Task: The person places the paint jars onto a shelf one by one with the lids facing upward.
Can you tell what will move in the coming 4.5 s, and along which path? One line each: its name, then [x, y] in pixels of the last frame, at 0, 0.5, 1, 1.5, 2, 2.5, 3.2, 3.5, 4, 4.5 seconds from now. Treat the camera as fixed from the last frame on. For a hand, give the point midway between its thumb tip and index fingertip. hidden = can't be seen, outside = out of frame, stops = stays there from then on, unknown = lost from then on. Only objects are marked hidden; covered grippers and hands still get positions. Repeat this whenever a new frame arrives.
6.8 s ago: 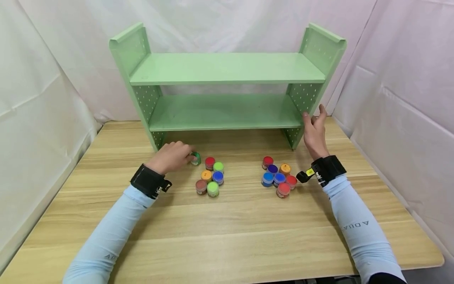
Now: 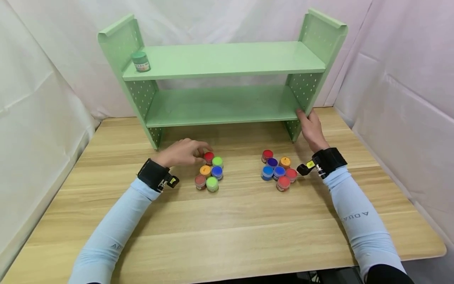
red paint jar: [209, 159] [204, 153] [204, 152] [204, 152] [204, 152] [205, 149] [204, 142] [204, 140] [202, 134] [199, 128]
left hand: [207, 158] [204, 153] [205, 153] [204, 154] [205, 155] [206, 151] [206, 143] [206, 141] [204, 135] [199, 128]

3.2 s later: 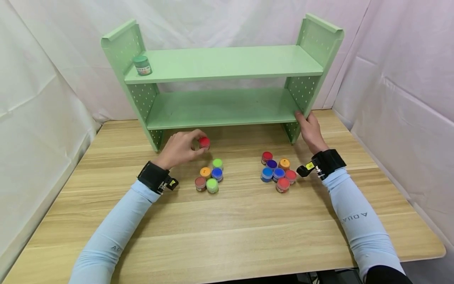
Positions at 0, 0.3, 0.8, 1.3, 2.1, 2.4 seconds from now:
red paint jar: [204, 144] [204, 142] [202, 136] [199, 129] [195, 122] [190, 116]
left hand: [206, 145] [206, 143] [204, 136] [200, 130] [195, 121] [190, 115]

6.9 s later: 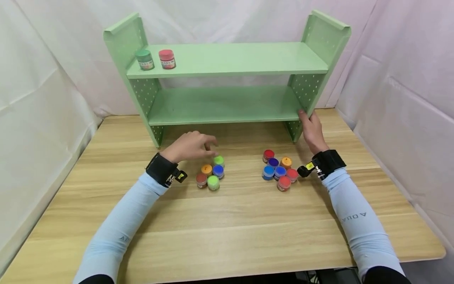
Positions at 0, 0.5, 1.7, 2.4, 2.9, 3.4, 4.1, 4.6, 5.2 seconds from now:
lime green paint jar: [219, 161] [219, 161] [204, 150] [205, 149] [204, 149] [205, 148] [211, 142] [211, 135] [210, 124]
left hand: [216, 153] [221, 159] [206, 144] [207, 150] [207, 150] [207, 149] [213, 143] [213, 136] [212, 124]

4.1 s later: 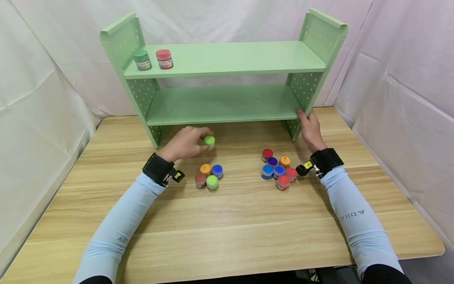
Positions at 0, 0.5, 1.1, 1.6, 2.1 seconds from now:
lime green paint jar: [209, 142] [210, 134] [208, 124] [205, 115] [199, 89]
left hand: [211, 143] [211, 135] [210, 123] [206, 113] [198, 86]

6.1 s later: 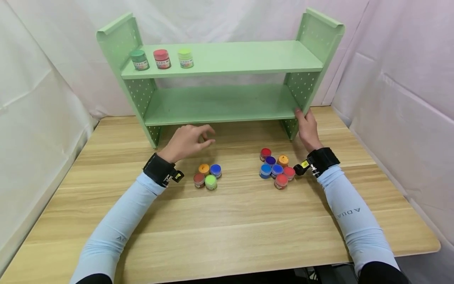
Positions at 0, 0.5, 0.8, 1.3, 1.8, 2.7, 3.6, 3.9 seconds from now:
blue paint jar: [216, 170] [216, 170] [216, 170] [213, 164] [207, 154] [206, 151] stops
left hand: [213, 138] [220, 164] [221, 165] [217, 158] [211, 148] stops

